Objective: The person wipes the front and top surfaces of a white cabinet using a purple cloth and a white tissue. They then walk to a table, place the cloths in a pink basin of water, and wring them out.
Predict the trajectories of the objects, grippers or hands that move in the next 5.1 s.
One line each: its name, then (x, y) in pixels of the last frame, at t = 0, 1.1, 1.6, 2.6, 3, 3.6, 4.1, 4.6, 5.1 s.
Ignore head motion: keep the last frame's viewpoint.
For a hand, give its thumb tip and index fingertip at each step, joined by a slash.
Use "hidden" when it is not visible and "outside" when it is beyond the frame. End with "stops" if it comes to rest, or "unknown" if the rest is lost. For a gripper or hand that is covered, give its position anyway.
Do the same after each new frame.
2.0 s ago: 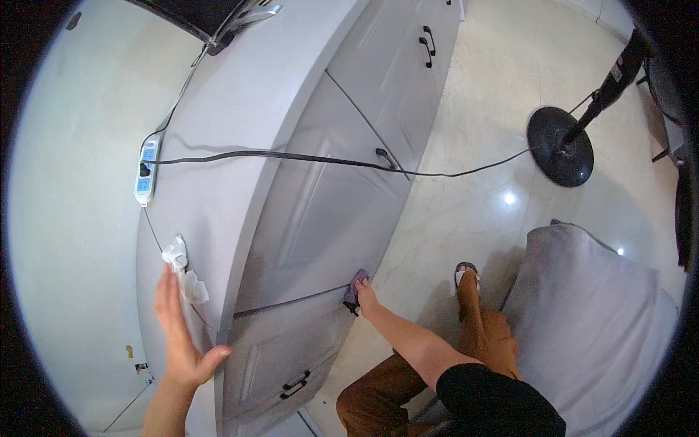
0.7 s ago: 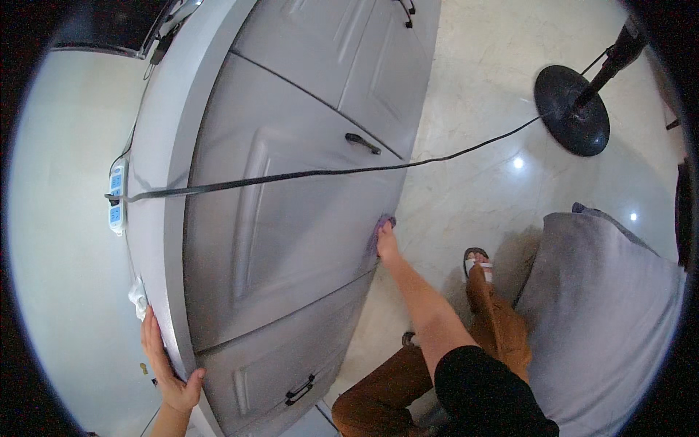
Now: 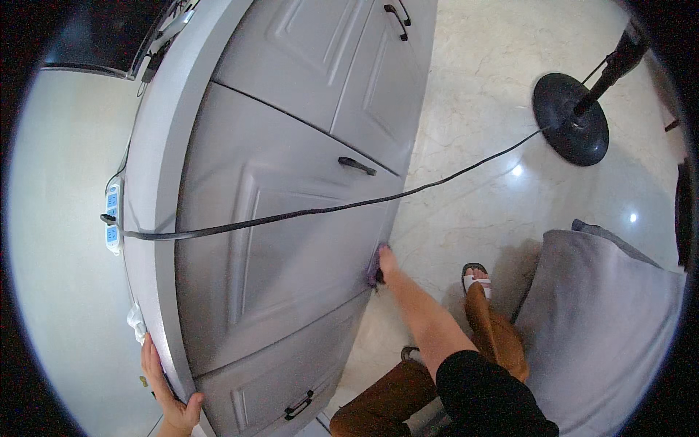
purple and black cloth: (376, 265) (377, 261) (299, 307) (251, 326) (266, 363) (238, 382) (249, 414) (252, 373) (237, 339)
left hand: (201, 395)/(149, 344) (206, 391)/(155, 339) (211, 388)/(154, 339) (201, 385)/(145, 344) (170, 401)/(142, 386) outside outside outside outside
right hand: (386, 236)/(384, 235) (367, 262)/(370, 256) (285, 341)/(286, 318) (255, 364)/(239, 346) (284, 366)/(253, 365) (250, 381)/(231, 386) (262, 407)/(254, 411) (272, 378)/(263, 376) (263, 345)/(248, 349)

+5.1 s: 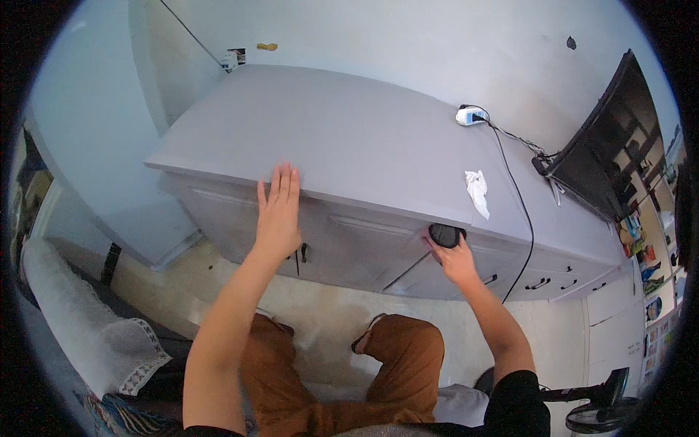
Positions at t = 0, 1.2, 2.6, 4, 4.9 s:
purple and black cloth: (442, 236) (421, 247) (437, 245) (334, 214) (297, 207)
left hand: (288, 219)/(295, 170) (283, 213)/(299, 170) (284, 219)/(297, 170) (340, 256)/(332, 220) (315, 212)/(301, 200)
right hand: (440, 253)/(430, 240) (424, 257)/(417, 246) (427, 257)/(435, 238) (353, 237)/(342, 227) (383, 178)/(374, 166)

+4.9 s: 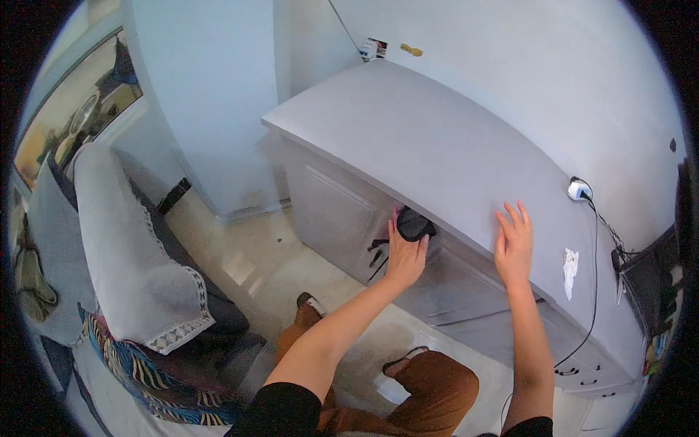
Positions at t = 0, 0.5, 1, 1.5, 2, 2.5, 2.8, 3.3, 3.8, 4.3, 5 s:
purple and black cloth: (410, 225) (352, 192) (323, 174) (280, 155) (377, 219) (333, 199) (326, 193) (389, 240) (387, 252) (374, 251) (389, 256)
left hand: (426, 238)/(414, 219) (374, 199)/(369, 192) (345, 183)/(341, 175) (305, 158)/(296, 155) (382, 229)/(377, 219) (356, 208)/(348, 202) (355, 201)/(346, 197) (412, 255)/(403, 238) (396, 273)/(391, 258) (378, 270)/(376, 253) (403, 276)/(398, 256)
right hand: (504, 231)/(500, 216) (421, 191)/(417, 161) (409, 195)/(407, 166) (407, 194)/(405, 166) (408, 193)/(406, 165) (406, 193)/(403, 164) (407, 194)/(403, 165) (402, 193)/(401, 165) (407, 190)/(405, 164) (499, 214)/(502, 195) (493, 216)/(497, 197)

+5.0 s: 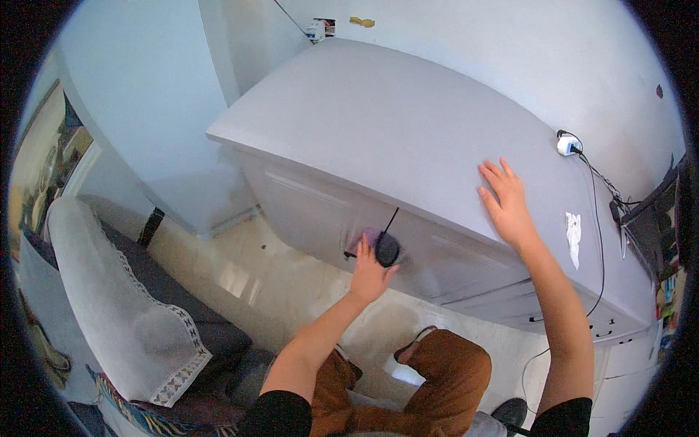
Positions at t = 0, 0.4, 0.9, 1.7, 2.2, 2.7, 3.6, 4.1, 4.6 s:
purple and black cloth: (378, 247) (395, 259) (394, 256) (424, 256) (428, 255) (356, 199) (322, 256) (324, 256) (346, 234)
left hand: (397, 265)/(388, 245) (406, 273)/(401, 255) (403, 273)/(400, 258) (429, 279)/(448, 259) (436, 275)/(438, 254) (382, 211)/(367, 204) (326, 251)/(335, 250) (328, 253)/(334, 253) (370, 237)/(364, 234)

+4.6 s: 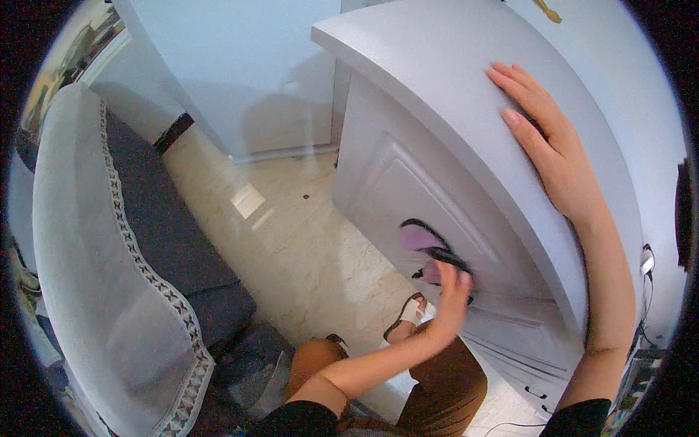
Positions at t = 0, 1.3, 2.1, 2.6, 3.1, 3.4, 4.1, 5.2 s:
purple and black cloth: (433, 252) (392, 258) (391, 144) (370, 117) (339, 159) (338, 158) (377, 247) (465, 388)
left hand: (462, 274)/(452, 261) (392, 250)/(408, 252) (437, 198)/(402, 156) (416, 162)/(396, 129) (374, 164)/(347, 140) (381, 183)/(357, 162) (376, 236)/(388, 237) (462, 375)/(469, 363)

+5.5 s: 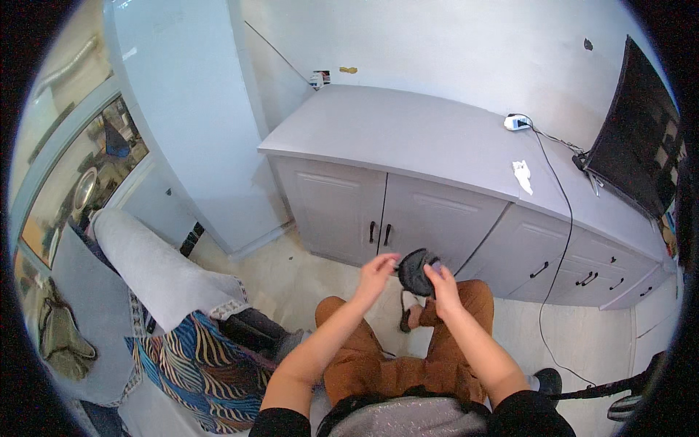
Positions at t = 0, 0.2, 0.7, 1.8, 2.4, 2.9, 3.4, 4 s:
purple and black cloth: (418, 271) (449, 261) (452, 274) (370, 265) (363, 274) (368, 274) (372, 281) (393, 287)
left hand: (391, 260)/(396, 256) (348, 249)/(353, 244) (396, 164)/(403, 144) (380, 147)/(385, 126) (375, 146)/(381, 126) unknown
right hand: (429, 266)/(428, 265) (455, 254)/(461, 249) (460, 269)/(457, 268) (372, 268)/(374, 269) (369, 277)/(368, 274) (373, 276)/(373, 272) (375, 278)/(375, 275) (394, 283)/(394, 280)

